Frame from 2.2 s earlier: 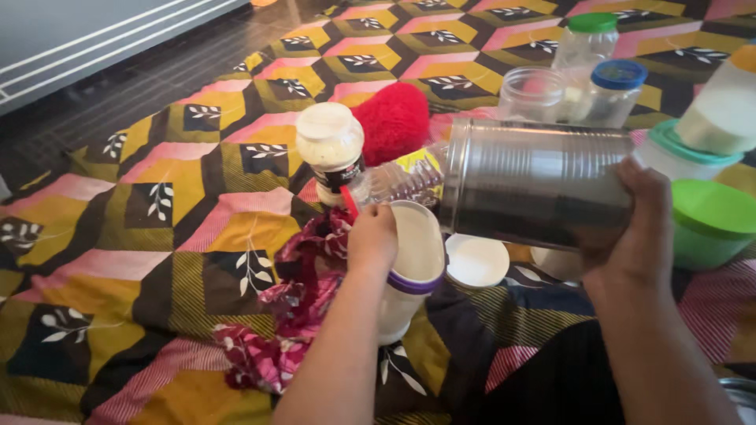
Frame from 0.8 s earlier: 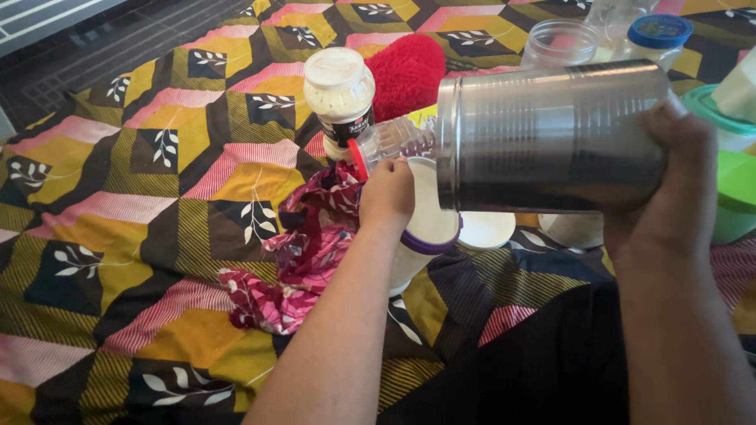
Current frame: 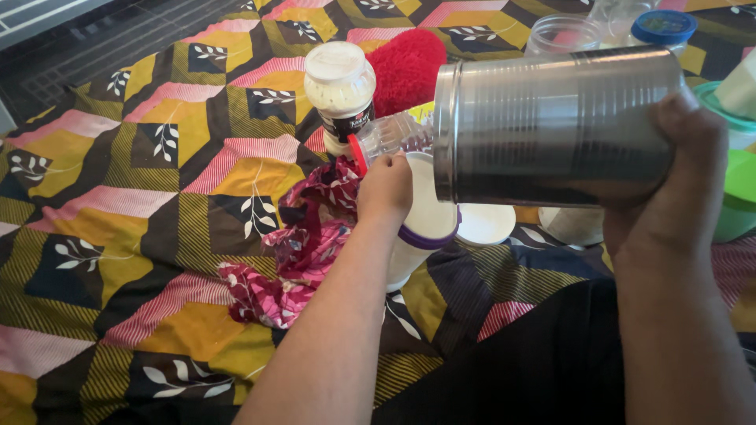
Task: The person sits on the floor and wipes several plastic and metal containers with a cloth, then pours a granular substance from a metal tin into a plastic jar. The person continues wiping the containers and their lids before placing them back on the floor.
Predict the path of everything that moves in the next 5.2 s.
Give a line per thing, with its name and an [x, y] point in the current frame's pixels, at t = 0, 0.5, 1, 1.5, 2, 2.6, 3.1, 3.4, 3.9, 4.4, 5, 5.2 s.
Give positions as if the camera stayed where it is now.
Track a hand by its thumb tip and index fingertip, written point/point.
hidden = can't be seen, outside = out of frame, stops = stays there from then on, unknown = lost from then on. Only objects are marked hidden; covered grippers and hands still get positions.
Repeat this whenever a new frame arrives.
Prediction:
open ribbed steel tin: [555, 128] [554, 126] [547, 130] [557, 127] [549, 129] [546, 128] [545, 127] [542, 126] [537, 124] [538, 124] [516, 132] [508, 137]
white container with purple rim: [419, 227] [420, 225] [423, 227] [425, 226] [424, 230] [427, 231] [425, 232] [426, 233] [425, 233] [426, 235] [426, 241] [425, 243]
left hand: [397, 151]/[398, 160] [396, 153]/[397, 162] [400, 151]/[399, 162] [401, 152]/[402, 160] [400, 154]/[402, 163] [403, 154]/[404, 161] [401, 154]/[402, 161] [401, 154]/[402, 162] [402, 153]/[404, 161] [402, 152]/[405, 162] [428, 168]/[406, 162] [431, 167]/[415, 158]
right hand: [674, 119]/[637, 80] [677, 121]/[636, 81] [669, 115]/[635, 60] [682, 102]/[636, 66] [668, 116]/[641, 49] [667, 116]/[641, 44] [667, 113]/[642, 44] [659, 124]/[637, 45] [658, 122]/[640, 45] [657, 119]/[651, 39] [620, 136]/[647, 42] [608, 142]/[638, 46]

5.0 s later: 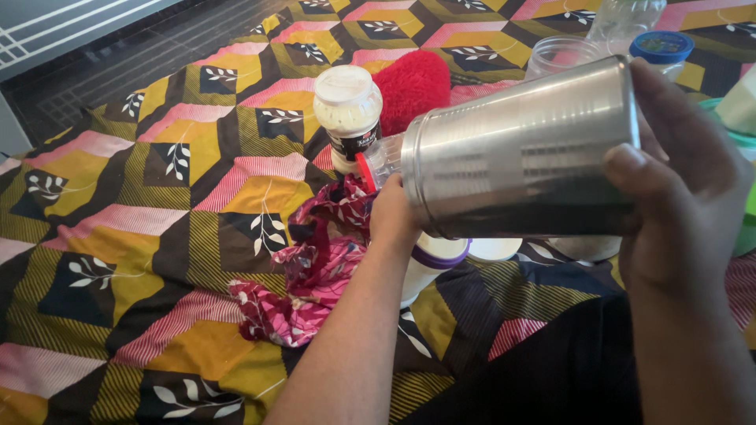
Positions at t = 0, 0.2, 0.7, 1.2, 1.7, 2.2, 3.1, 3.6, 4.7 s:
open ribbed steel tin: [520, 156] [512, 160] [492, 184] [492, 186] [542, 151] [549, 139] [419, 230] [423, 232] [364, 246]
white container with purple rim: [432, 257] [431, 260] [422, 278] [420, 279] [407, 247] [241, 185] [213, 222] stops
pink floral cloth: [311, 266] [311, 266] [311, 266] [311, 266] [311, 266] [311, 266] [311, 266] [311, 268] [367, 276]
left hand: [433, 186]/[411, 179] [436, 185]/[420, 176] [441, 190]/[431, 161] [443, 193]/[424, 167] [396, 192]/[388, 185] [189, 164]/[191, 153] [376, 206]/[373, 204] [351, 252]/[338, 234] [402, 271]/[397, 259]
right hand: [620, 161]/[642, 72] [609, 167]/[634, 75] [571, 183]/[584, 102] [566, 174]/[578, 101] [665, 138]/[603, 108] [634, 164]/[565, 143] [446, 209]/[455, 193] [462, 226]/[450, 203] [382, 235]/[383, 217]

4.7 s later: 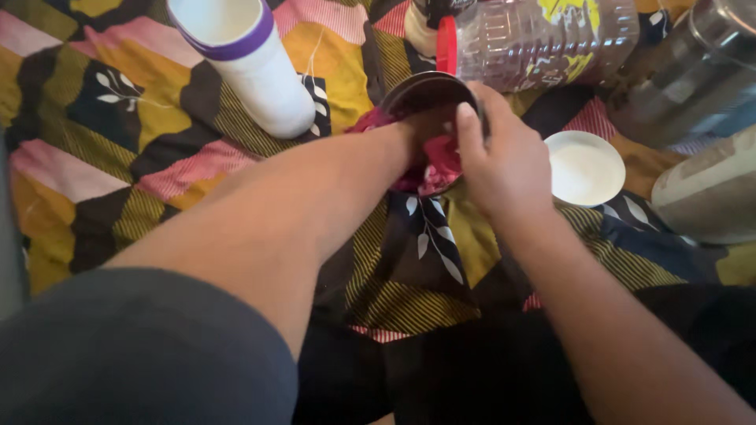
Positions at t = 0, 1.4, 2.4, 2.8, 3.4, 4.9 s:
open ribbed steel tin: [432, 124] hidden [490, 107] [497, 116] [570, 113] [570, 113]
pink floral cloth: [425, 163] [453, 107] [372, 140] [418, 169] [354, 191] [402, 212]
white plastic jar with torn label: [711, 192] [711, 192] [711, 192] [711, 192] [711, 192] outside
left hand: [455, 173]/[453, 158] [512, 129]/[497, 116] [468, 185]/[453, 182] [511, 221]/[496, 218] [388, 96]/[367, 73] outside
right hand: [467, 113]/[473, 89] [520, 101]/[515, 78] [469, 97]/[464, 82] [503, 97]/[494, 87] [639, 82]/[686, 41] [551, 29]/[548, 19]

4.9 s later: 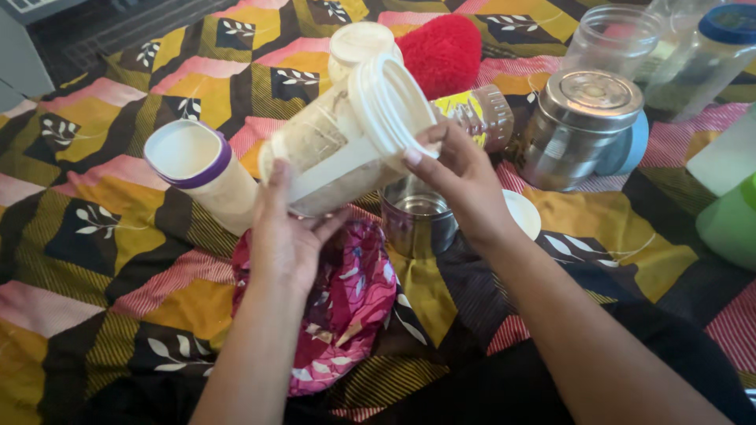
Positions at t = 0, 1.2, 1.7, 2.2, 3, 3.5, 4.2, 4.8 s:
open ribbed steel tin: [418, 217] [429, 203] [430, 207] [428, 210] [427, 218] [427, 209] [471, 165] [634, 202]
white plastic jar with torn label: [348, 139] [351, 139] [363, 139] [378, 134] [411, 129] [400, 119] [316, 149] [369, 156]
left hand: [273, 160]/[290, 148] [310, 134]/[282, 91] [332, 132]/[295, 81] [358, 134]/[317, 67] [413, 146]/[393, 57] [406, 143]/[382, 48] [273, 147]/[250, 133] [324, 159]/[309, 153]
right hand: [413, 155]/[416, 146] [464, 190]/[468, 173] [462, 192]/[466, 174] [462, 191]/[463, 173] [457, 186]/[463, 172] [453, 185]/[466, 173] [514, 159]/[519, 153] [678, 132]/[711, 110]

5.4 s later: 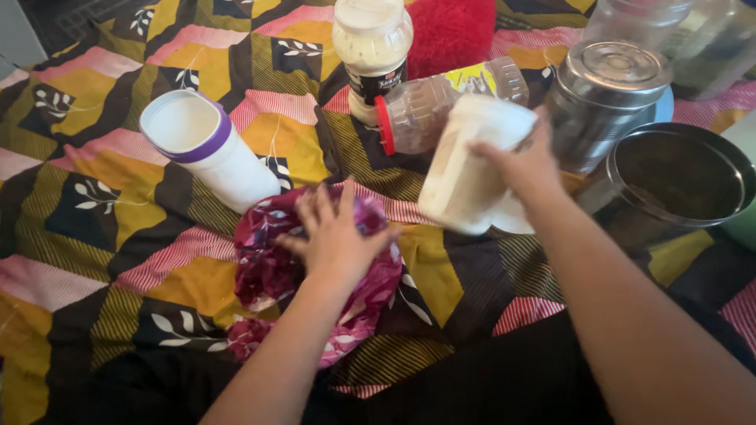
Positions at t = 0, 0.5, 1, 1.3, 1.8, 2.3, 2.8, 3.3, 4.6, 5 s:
pink floral cloth: [310, 272] [331, 229] [358, 213] [355, 205] [368, 218] [349, 204] [346, 211] [351, 219] [348, 245] [466, 211]
white plastic jar with torn label: [476, 163] [437, 183] [454, 185] [453, 184] [460, 171] [451, 195] [445, 206] [443, 172] [436, 194] [438, 201]
left hand: [394, 237]/[346, 187] [334, 180]/[328, 157] [437, 157]/[415, 148] [433, 134]/[423, 146] [452, 230]/[438, 183] [431, 169]/[408, 141] [424, 167]/[402, 143] [437, 218]/[425, 177] [390, 201]/[394, 180] [483, 171]/[477, 56]
right hand: [476, 147]/[547, 109] [436, 163]/[482, 129] [452, 157]/[494, 141] [451, 155]/[492, 141] [494, 146]/[446, 154] [444, 173]/[458, 150] [444, 167]/[465, 147] [455, 171]/[474, 148] [435, 150]/[479, 108] [483, 111]/[485, 66]

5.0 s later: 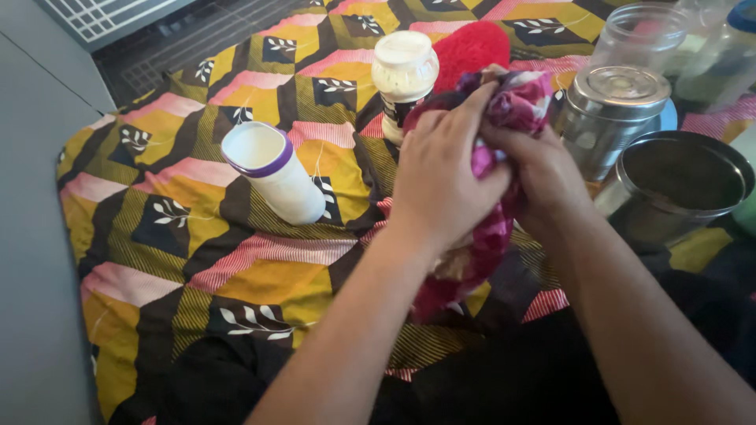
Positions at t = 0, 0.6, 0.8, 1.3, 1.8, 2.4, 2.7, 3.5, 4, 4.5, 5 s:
pink floral cloth: [484, 183] [428, 106] [463, 119] [550, 131] [437, 206] [431, 171] [434, 179] [400, 181] [420, 232] [407, 216] [381, 185]
white plastic jar with torn label: [460, 198] [468, 204] [468, 204] [464, 189] [433, 224] [434, 223] [434, 217] [413, 217] [409, 196] [396, 188] [382, 204]
left hand: [495, 161]/[486, 83] [372, 80]/[402, 68] [440, 87]/[461, 87] [486, 181]/[442, 149] [421, 200]/[404, 183] [417, 186]/[396, 182] [418, 181]/[396, 178] [376, 176]/[385, 184] [387, 178]/[373, 167] [389, 190]/[372, 167] [374, 191]/[355, 172]
right hand: [493, 120]/[492, 90] [482, 119]/[484, 105] [493, 113]/[501, 79] [577, 116]/[595, 95] [462, 183]/[461, 167] [431, 183]/[423, 164] [440, 196]/[438, 163] [401, 184]/[399, 144] [417, 251]/[409, 208] [400, 221]/[405, 176] [379, 175]/[384, 143]

